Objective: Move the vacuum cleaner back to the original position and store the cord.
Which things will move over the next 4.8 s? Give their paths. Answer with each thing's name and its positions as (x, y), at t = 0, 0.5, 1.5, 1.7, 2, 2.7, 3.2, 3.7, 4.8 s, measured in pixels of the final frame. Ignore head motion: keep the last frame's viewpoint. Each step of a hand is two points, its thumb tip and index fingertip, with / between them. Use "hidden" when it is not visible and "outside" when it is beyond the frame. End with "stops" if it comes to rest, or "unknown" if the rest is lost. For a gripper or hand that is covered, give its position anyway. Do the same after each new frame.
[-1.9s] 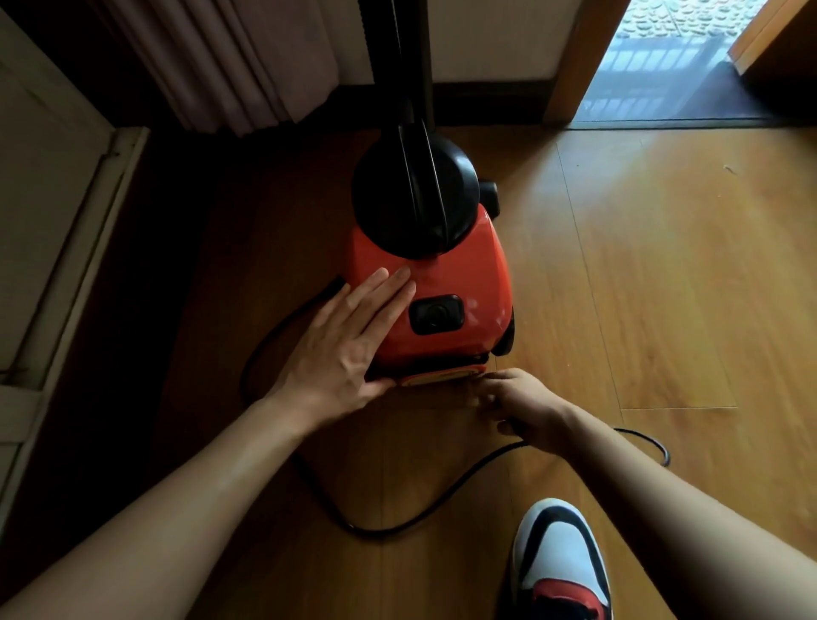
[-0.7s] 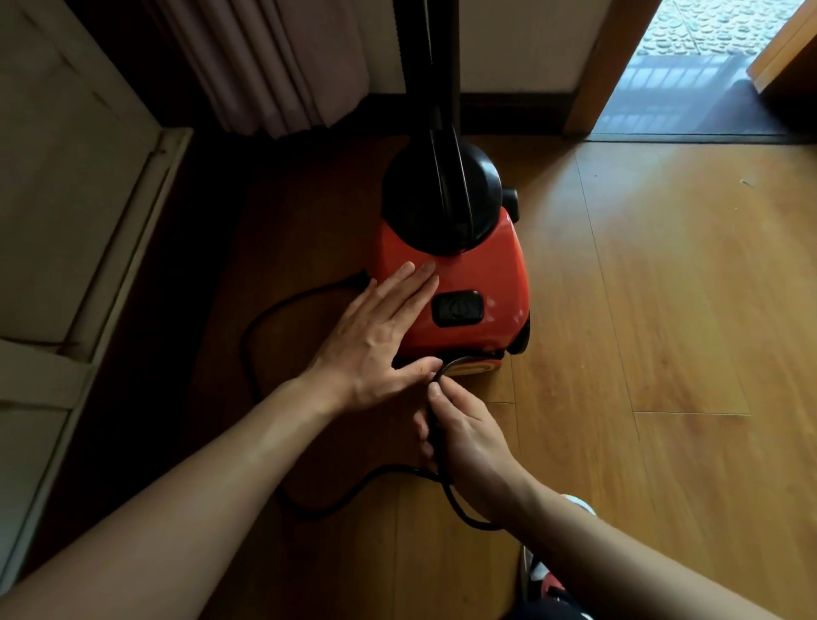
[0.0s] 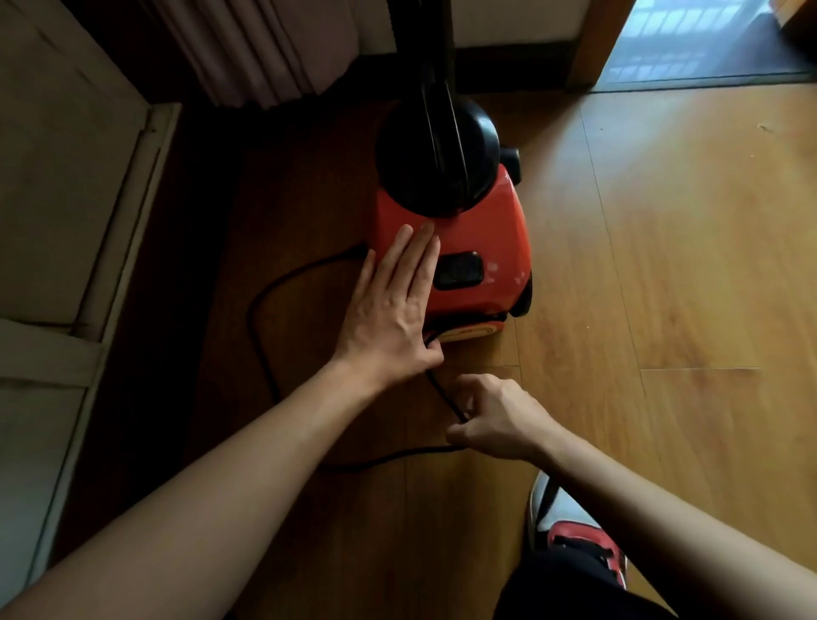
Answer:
black power cord: (389, 456) (424, 496) (417, 527) (417, 527) (409, 543) (406, 530) (415, 523) (417, 511) (333, 466)
left hand: (441, 347)/(428, 239) (442, 338)/(427, 235) (422, 349)/(423, 238) (423, 347)/(423, 238) (423, 346)/(422, 238) (418, 351)/(424, 238) (419, 351)/(423, 239) (412, 344)/(424, 240) (408, 334)/(421, 238)
right hand: (442, 430)/(443, 388) (543, 407)/(562, 346) (565, 360)/(547, 368) (493, 349)/(505, 325) (475, 367)/(479, 376) (504, 343)/(484, 345) (507, 335)/(492, 343) (518, 325)/(511, 347) (408, 344)/(401, 375)

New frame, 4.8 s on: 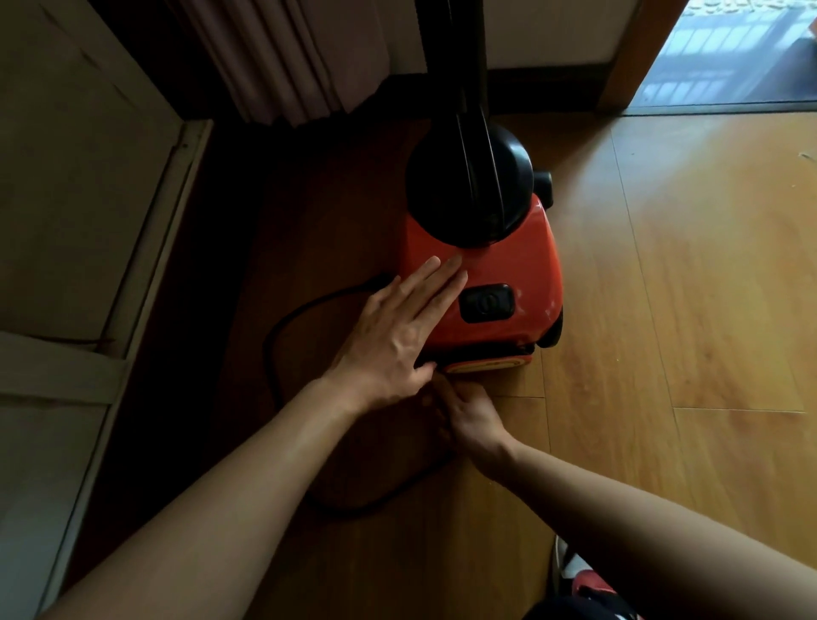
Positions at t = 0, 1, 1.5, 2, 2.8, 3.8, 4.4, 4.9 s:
black power cord: (360, 510) (488, 530) (505, 524) (412, 522) (419, 506) (606, 500) (475, 350) (471, 360)
left hand: (436, 365)/(455, 268) (441, 366)/(459, 269) (447, 365)/(461, 272) (455, 335)/(461, 272) (446, 371)/(459, 274) (451, 377)/(459, 272) (433, 342)/(462, 272) (438, 365)/(458, 276)
right hand: (434, 374)/(426, 406) (553, 360)/(540, 380) (558, 337)/(543, 371) (453, 372)/(454, 393) (441, 382)/(441, 409) (564, 338)/(550, 361) (439, 363)/(424, 384) (420, 381)/(415, 405)

